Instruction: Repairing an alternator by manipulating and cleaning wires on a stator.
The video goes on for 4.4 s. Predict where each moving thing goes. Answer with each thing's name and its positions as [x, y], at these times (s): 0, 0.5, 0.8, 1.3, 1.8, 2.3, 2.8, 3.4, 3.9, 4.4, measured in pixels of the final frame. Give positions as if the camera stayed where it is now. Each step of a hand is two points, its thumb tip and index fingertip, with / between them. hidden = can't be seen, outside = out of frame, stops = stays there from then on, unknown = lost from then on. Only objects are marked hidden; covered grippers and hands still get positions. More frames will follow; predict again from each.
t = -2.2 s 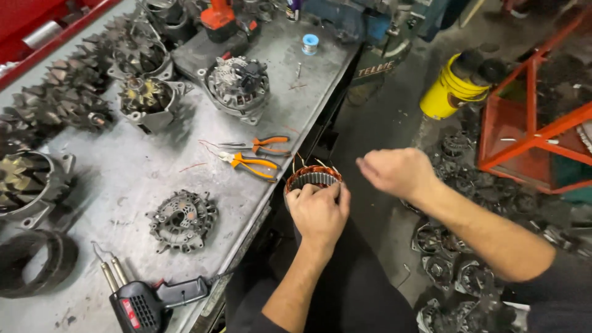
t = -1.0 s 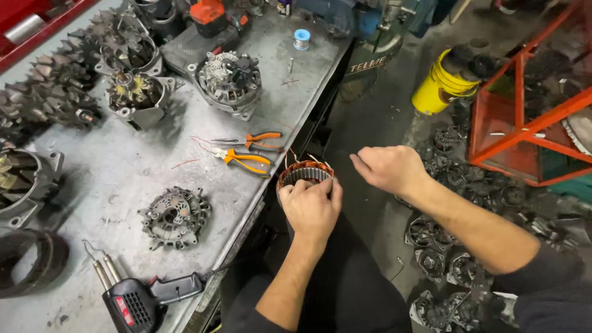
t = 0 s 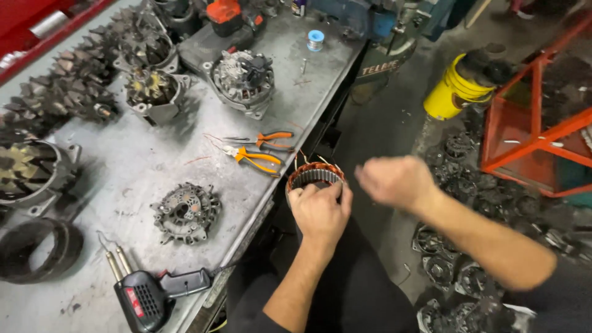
copper-wound stator ring: [316, 184] [314, 184] [314, 182] [313, 183] [314, 186] [317, 187] [307, 189] [322, 226] [327, 214] [323, 209]
left hand: [342, 184]/[341, 186] [342, 185]/[339, 190] [339, 183]/[337, 186] [339, 183]/[338, 186] [342, 184]/[341, 193] [343, 187]/[342, 197] [305, 179]/[304, 186] [317, 203]/[325, 190] [321, 185]/[324, 171] [314, 189]/[304, 175]
right hand: [357, 177]/[375, 179] [353, 180]/[370, 182] [355, 177]/[373, 178] [355, 175]/[371, 176] [360, 167]/[375, 171] [360, 175]/[375, 178] [342, 220]/[359, 199] [340, 227]/[352, 225] [342, 220]/[351, 211] [352, 262]/[362, 226]

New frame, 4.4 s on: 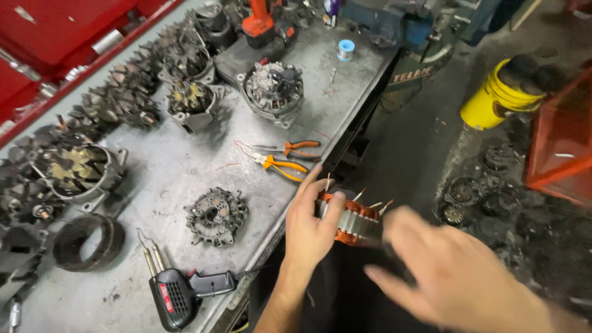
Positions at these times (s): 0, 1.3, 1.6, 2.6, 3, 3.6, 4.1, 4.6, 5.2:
copper-wound stator ring: [349, 220] [346, 214] [343, 223] [341, 222] [342, 227] [343, 227] [343, 225] [350, 233] [353, 227]
small dark scraping blade: hidden hidden [348, 190] [349, 172] [358, 158] [346, 176] [372, 182] [356, 177] [356, 184]
left hand: [340, 200]/[331, 185] [330, 192]/[326, 178] [334, 192]/[338, 175] [334, 185]/[337, 181] [334, 186]/[334, 181] [334, 189]/[334, 183] [330, 188]/[331, 183] [342, 189]/[343, 183] [343, 189]/[345, 193]
right hand: [376, 278]/[388, 242] [346, 328]/[346, 318] [340, 235]/[361, 203] [355, 180]/[364, 180] [364, 171]/[381, 180] [356, 179]/[376, 187] [363, 192]/[374, 195] [371, 180]/[365, 180] [367, 187]/[371, 181]

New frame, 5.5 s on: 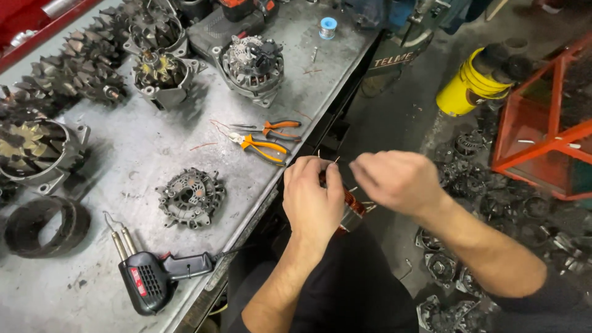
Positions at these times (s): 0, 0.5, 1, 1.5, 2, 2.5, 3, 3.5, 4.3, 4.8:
copper-wound stator ring: [343, 207] [345, 202] [347, 205] [349, 204] [352, 199] [343, 201] [345, 210] [354, 211] [358, 213] [359, 208]
small dark scraping blade: [346, 164] [346, 159] hidden hidden hidden hidden hidden [381, 167] hidden hidden
left hand: [334, 167]/[333, 172] [337, 163]/[334, 167] [336, 167]/[334, 170] [339, 172]/[338, 173] [341, 170]/[342, 173] [326, 168]/[326, 170] [328, 177]/[334, 175] [342, 182]/[348, 179] [355, 184]/[355, 190] [354, 185]/[355, 190]
right hand: [356, 160]/[362, 158] [359, 155]/[365, 156] [359, 161]/[368, 165] [362, 158]/[371, 162] [365, 158]/[374, 162] [343, 212]/[360, 188] [348, 237]/[362, 195] [389, 174]/[381, 173] [371, 175]/[394, 179] [370, 182]/[392, 183]

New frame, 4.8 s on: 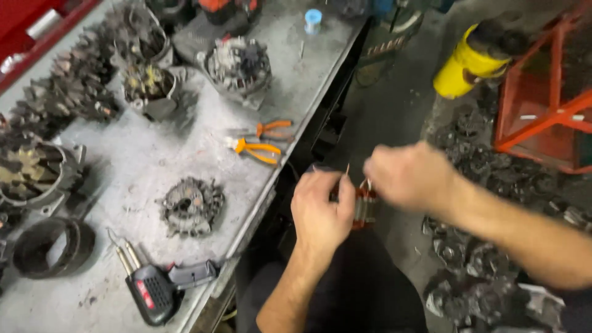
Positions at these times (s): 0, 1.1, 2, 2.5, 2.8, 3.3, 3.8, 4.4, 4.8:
copper-wound stator ring: [353, 203] [348, 198] [324, 187] [322, 178] [323, 180] [322, 180] [323, 182] [322, 186] [321, 189]
small dark scraping blade: hidden hidden [374, 160] hidden hidden hidden [359, 162] stops
right hand: [364, 176]/[386, 175] [361, 160]/[381, 163] [379, 171]/[379, 170] [372, 165]/[388, 173] [369, 171]/[384, 178] [365, 169]/[383, 178] [365, 169]/[382, 179] [363, 170]/[379, 183] [362, 167]/[380, 179]

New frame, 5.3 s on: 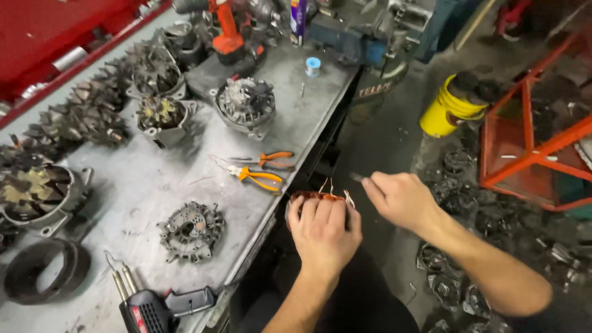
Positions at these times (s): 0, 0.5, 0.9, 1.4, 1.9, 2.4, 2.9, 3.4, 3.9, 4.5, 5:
copper-wound stator ring: [321, 209] [322, 207] [323, 206] [331, 208] [333, 227] [335, 208] [337, 213] [340, 218] [337, 227] [336, 221] [330, 223]
small dark scraping blade: [359, 178] [361, 190] [361, 176] [364, 181] [365, 179] [375, 203] hidden hidden hidden [355, 183] [344, 186]
left hand: [344, 198]/[343, 201] [346, 202]/[346, 205] [349, 201]/[345, 205] [345, 210]/[339, 178] [351, 210]/[344, 202] [368, 210]/[366, 208] [368, 216]/[361, 221] [363, 216]/[356, 223] [350, 215]/[348, 214] [346, 213]/[346, 212] [334, 212]/[336, 211]
right hand: [362, 189]/[381, 197] [364, 202]/[383, 211] [351, 194]/[356, 198] [342, 198]/[345, 194] [356, 191]/[351, 183] [381, 200]/[396, 205] [386, 201]/[400, 207] [382, 200]/[395, 207] [369, 203]/[382, 208] [364, 192]/[377, 197] [355, 194]/[367, 198]

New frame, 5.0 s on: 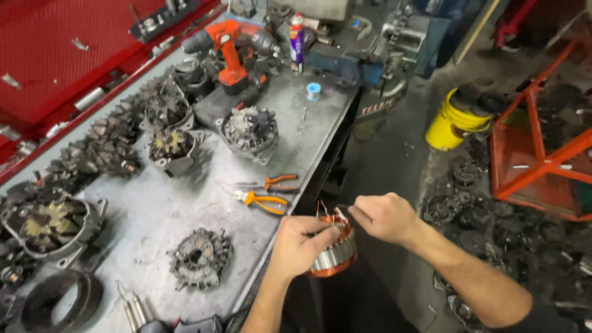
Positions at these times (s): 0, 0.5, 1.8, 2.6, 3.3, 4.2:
copper-wound stator ring: [330, 246] [329, 243] [324, 247] [309, 249] [312, 266] [315, 259]
small dark scraping blade: [344, 207] hidden [323, 219] [355, 224] [382, 229] [368, 221]
left hand: [334, 235]/[336, 234] [332, 232]/[336, 228] [310, 222]/[315, 212] [299, 219]/[298, 217] [308, 239]/[310, 234] [334, 247]/[326, 230]
right hand: [356, 215]/[368, 219] [350, 219]/[359, 222] [328, 259]/[334, 231] [298, 275]/[307, 232] [357, 248]/[375, 240] [340, 239]/[368, 238]

